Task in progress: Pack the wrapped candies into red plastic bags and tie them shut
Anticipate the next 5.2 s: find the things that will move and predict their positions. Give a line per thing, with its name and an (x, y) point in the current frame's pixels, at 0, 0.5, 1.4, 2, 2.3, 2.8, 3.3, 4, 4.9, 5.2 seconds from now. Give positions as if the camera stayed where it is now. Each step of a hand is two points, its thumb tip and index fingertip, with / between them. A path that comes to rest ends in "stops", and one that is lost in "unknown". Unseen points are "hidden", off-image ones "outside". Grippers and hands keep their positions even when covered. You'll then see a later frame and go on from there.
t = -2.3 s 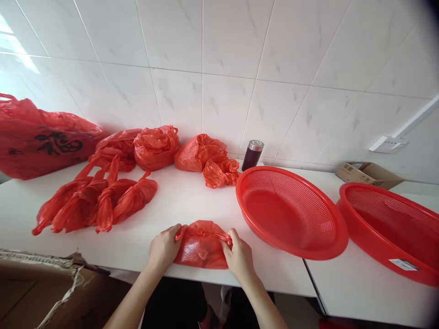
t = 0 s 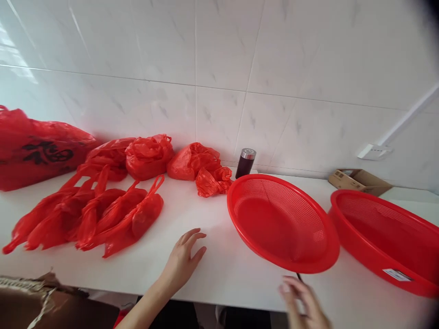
red plastic bag: (136, 222) (136, 222) (136, 222) (160, 222) (202, 256) (209, 262) (194, 254) (198, 242) (215, 247) (218, 251)
smaller round red colander basket: (281, 222) (281, 222) (281, 220) (293, 206) stops
left hand: (202, 247)/(206, 238) (217, 244)/(217, 235) (182, 243)/(183, 237) (161, 235)/(164, 227) (195, 260)/(202, 258) (187, 251)/(188, 258) (175, 244)/(188, 234) (181, 230)/(184, 233) (204, 234)/(211, 227) (192, 239)/(214, 246)
right hand: (290, 286)/(290, 282) (379, 266)/(393, 262) (256, 275)/(256, 247) (235, 273)/(231, 275) (214, 261)/(211, 249) (236, 253)/(238, 260) (210, 244)/(212, 240) (221, 218)/(223, 224) (245, 225)/(246, 216) (268, 232)/(266, 222)

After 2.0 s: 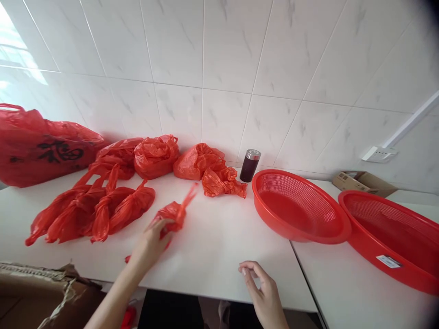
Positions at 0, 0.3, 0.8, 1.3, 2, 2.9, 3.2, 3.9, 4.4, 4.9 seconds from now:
red plastic bag: (169, 219) (210, 252) (217, 259) (203, 250) (206, 239) (224, 243) (228, 247) (229, 260) (222, 226) (217, 223)
dark red candy with white heart label: hidden hidden hidden hidden hidden hidden hidden hidden (227, 231) (223, 217)
left hand: (171, 231)/(173, 224) (205, 255)/(211, 254) (197, 247)/(198, 254) (185, 240)/(197, 231) (190, 226)/(193, 230) (214, 230)/(220, 224) (204, 234)/(225, 241) (226, 319)/(230, 269) (211, 241)/(200, 237) (214, 227)/(221, 210)
right hand: (243, 269)/(238, 271) (223, 257)/(220, 246) (244, 250)/(245, 257) (219, 241)/(221, 237) (228, 216)/(230, 222) (253, 223)/(253, 214) (277, 229)/(275, 220) (250, 242)/(244, 240) (238, 241)/(232, 211) (222, 223)/(222, 214)

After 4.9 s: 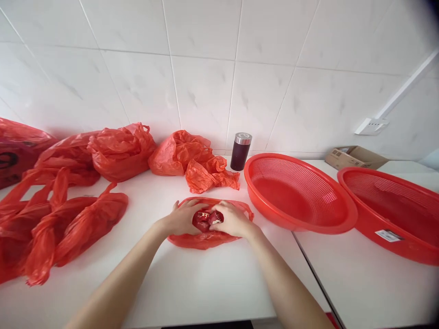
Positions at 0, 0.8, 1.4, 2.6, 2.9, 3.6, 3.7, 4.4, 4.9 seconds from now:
dark red candy with white heart label: (214, 218) (209, 207) (206, 216) (204, 218) (200, 221) (200, 215) (199, 215) (196, 208) (211, 219)
left hand: (204, 231)/(211, 208) (206, 212)/(211, 220) (207, 214)/(209, 215) (203, 204)/(209, 204) (205, 207)/(206, 212) (201, 202)/(202, 208) (201, 201)/(205, 209) (205, 210)/(204, 204) (216, 221)/(220, 208)
right hand: (213, 225)/(212, 214) (216, 202)/(217, 207) (217, 207)/(216, 205) (212, 212)/(213, 205) (212, 212)/(212, 202) (221, 207)/(217, 207) (222, 207)/(217, 208) (222, 208)/(220, 206) (228, 194)/(226, 202)

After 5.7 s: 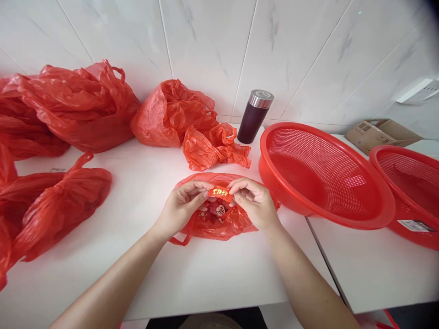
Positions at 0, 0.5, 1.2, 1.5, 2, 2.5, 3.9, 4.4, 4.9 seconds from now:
red plastic bag: (219, 208) (219, 208) (219, 208) (219, 208) (219, 208) (219, 208) (215, 205) (212, 206) (217, 218)
red candy with yellow lettering: (220, 193) (228, 207) (228, 207) (228, 207) hidden hidden hidden hidden hidden
left hand: (212, 192)/(213, 190) (204, 195)/(209, 185) (209, 192)/(210, 199) (209, 193)/(210, 199) (197, 216)/(206, 207) (200, 200)/(205, 207) (192, 196)/(192, 196) (188, 198)/(177, 175) (168, 227)/(168, 222)
right hand: (231, 194)/(231, 196) (240, 195)/(232, 200) (229, 185)/(233, 197) (230, 186)/(238, 201) (230, 188)/(232, 190) (225, 187)/(225, 200) (229, 192)/(228, 190) (244, 188)/(238, 184) (270, 222)/(265, 216)

